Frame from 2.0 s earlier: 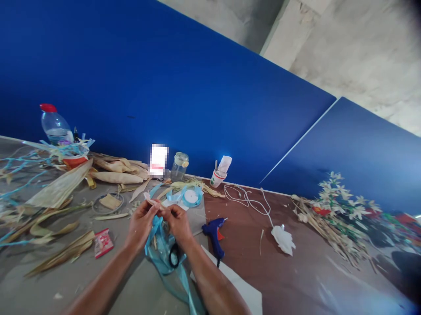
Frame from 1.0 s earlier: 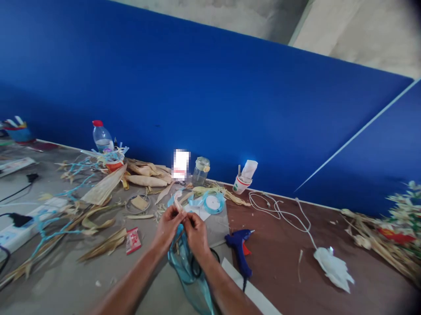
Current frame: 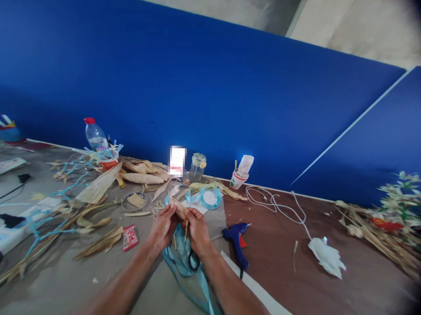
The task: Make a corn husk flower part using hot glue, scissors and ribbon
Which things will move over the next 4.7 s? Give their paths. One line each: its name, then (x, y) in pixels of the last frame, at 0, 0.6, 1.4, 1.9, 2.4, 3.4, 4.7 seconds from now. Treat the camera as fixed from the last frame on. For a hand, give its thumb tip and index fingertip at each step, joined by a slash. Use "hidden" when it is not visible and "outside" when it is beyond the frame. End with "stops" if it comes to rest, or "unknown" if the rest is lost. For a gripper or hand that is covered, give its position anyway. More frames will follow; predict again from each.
pale corn husk leaf: (180, 211) (187, 215) (187, 210) (192, 213) (193, 210) (196, 209) (179, 221)
left hand: (179, 204)/(179, 205) (191, 213)/(187, 219) (190, 211)/(187, 217) (192, 226)/(188, 221) (189, 227)/(185, 224) (183, 206)/(187, 205) (187, 210)/(184, 213)
right hand: (184, 210)/(182, 212) (184, 209)/(186, 211) (189, 207)/(191, 210) (196, 202)/(199, 205) (199, 201)/(202, 203) (203, 199)/(205, 200) (186, 207)/(188, 207)

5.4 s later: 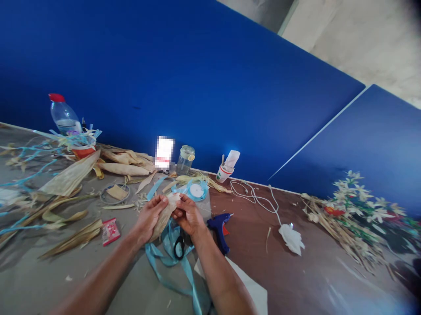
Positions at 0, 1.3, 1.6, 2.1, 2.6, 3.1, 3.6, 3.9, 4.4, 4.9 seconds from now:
pale corn husk leaf: (166, 214) (165, 210) (165, 211) (168, 214) (167, 203) (166, 188) (170, 188) stops
left hand: (171, 199)/(167, 202) (166, 197)/(161, 198) (166, 196)/(162, 197) (174, 201)/(169, 206) (160, 194)/(158, 194) (176, 201)/(174, 198) (173, 201)/(171, 204) (169, 199)/(168, 202) (168, 198)/(166, 200) (168, 198)/(164, 198)
right hand: (176, 203)/(178, 196) (172, 205)/(176, 208) (172, 207)/(176, 211) (179, 198)/(174, 201) (182, 194)/(178, 197) (180, 197)/(182, 192) (174, 200)/(174, 204) (176, 200)/(176, 204) (174, 201)/(175, 204) (172, 204)/(172, 206)

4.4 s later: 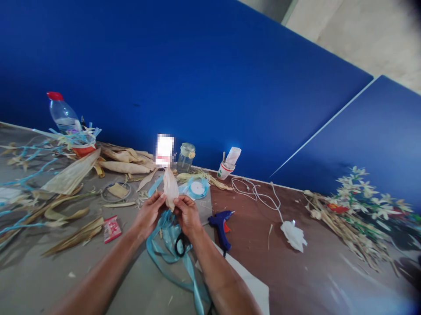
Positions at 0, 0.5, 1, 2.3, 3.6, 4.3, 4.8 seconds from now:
pale corn husk leaf: (170, 187) (170, 185) (169, 187) (149, 191) (149, 192) (145, 193) (149, 197)
black-handled scissors: (180, 243) (180, 243) (180, 243) (181, 241) (192, 225) (174, 219) (172, 218)
left hand: (168, 196)/(166, 198) (168, 196)/(165, 196) (165, 193)/(163, 195) (164, 193)/(164, 197) (163, 192)/(162, 194) (158, 190)/(158, 192) (164, 193)/(165, 199)
right hand: (175, 199)/(176, 202) (173, 201)/(173, 203) (167, 204)/(170, 209) (178, 243)/(187, 233) (191, 228)/(189, 216) (167, 222)/(167, 215) (166, 223)/(166, 212)

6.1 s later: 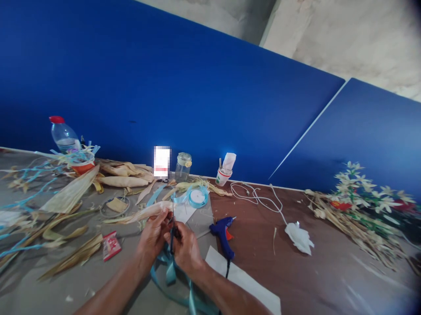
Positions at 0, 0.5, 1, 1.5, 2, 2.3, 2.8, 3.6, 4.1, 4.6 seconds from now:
pale corn husk leaf: (153, 210) (155, 205) (187, 208) (189, 206) (173, 197) (167, 194) (181, 209) (183, 211) (182, 212) (179, 215)
black-handled scissors: (173, 228) (191, 219) (196, 215) (198, 212) (187, 224) (185, 227) (184, 228) (183, 229) (181, 230) (180, 236)
left hand: (169, 208)/(167, 211) (172, 210)/(169, 211) (182, 227)/(181, 225) (183, 215)/(180, 217) (166, 203)/(164, 205) (159, 200)/(156, 201) (169, 207)/(168, 207) (170, 210)/(170, 209) (169, 209)/(165, 204) (164, 204)/(167, 201)
right hand: (167, 233)/(167, 229) (180, 221)/(185, 212) (186, 214)/(190, 205) (188, 212)/(193, 206) (179, 232)/(181, 222) (178, 236)/(178, 230) (175, 239)/(177, 232) (175, 239)/(177, 235) (174, 241)/(176, 237) (171, 246)/(173, 243)

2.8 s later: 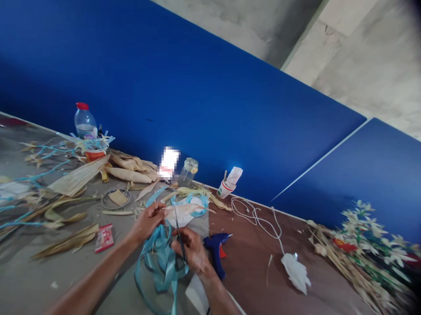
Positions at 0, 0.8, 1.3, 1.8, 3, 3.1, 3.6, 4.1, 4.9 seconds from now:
pale corn husk leaf: (180, 214) (181, 217) (181, 218) (177, 221) (171, 219) stops
black-handled scissors: (180, 235) (178, 236) (177, 237) (174, 243) stops
left hand: (169, 211)/(167, 210) (169, 213)/(169, 212) (168, 212)/(166, 206) (165, 206)/(167, 204) (162, 205)/(157, 207) (161, 204)/(157, 207) (162, 204)/(159, 209) (164, 206)/(161, 210) (165, 207)/(162, 209)
right hand: (170, 245)/(172, 238) (170, 245)/(171, 241) (169, 247)/(171, 243) (164, 252)/(167, 249) (162, 254)/(166, 251) (162, 254)/(166, 250) (162, 254)/(166, 249) stops

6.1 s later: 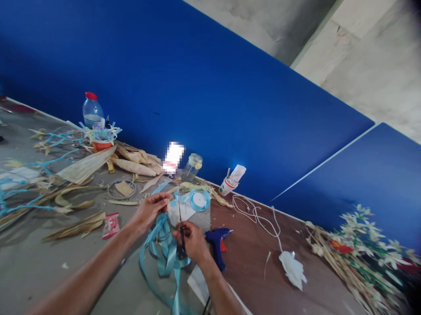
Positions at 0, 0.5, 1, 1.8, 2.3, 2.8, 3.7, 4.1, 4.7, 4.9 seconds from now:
black-handled scissors: (182, 231) (184, 226) (188, 226) (180, 230) (175, 236) stops
small corn husk strip: (170, 196) (169, 198) (169, 198) (168, 199) (177, 205) (182, 205) (193, 208) stops
left hand: (172, 200)/(171, 197) (172, 199)/(169, 198) (173, 200)/(169, 200) (172, 201)/(169, 200) (176, 205)/(172, 205) (179, 206)/(175, 207) (168, 208)/(167, 211) (169, 227)/(170, 228) (171, 217)/(171, 220) (174, 207)/(172, 210)
right hand: (172, 233)/(175, 230) (180, 239)/(186, 223) (184, 237)/(188, 222) (183, 241)/(173, 233) (180, 211)/(179, 206) (189, 205)/(187, 208) stops

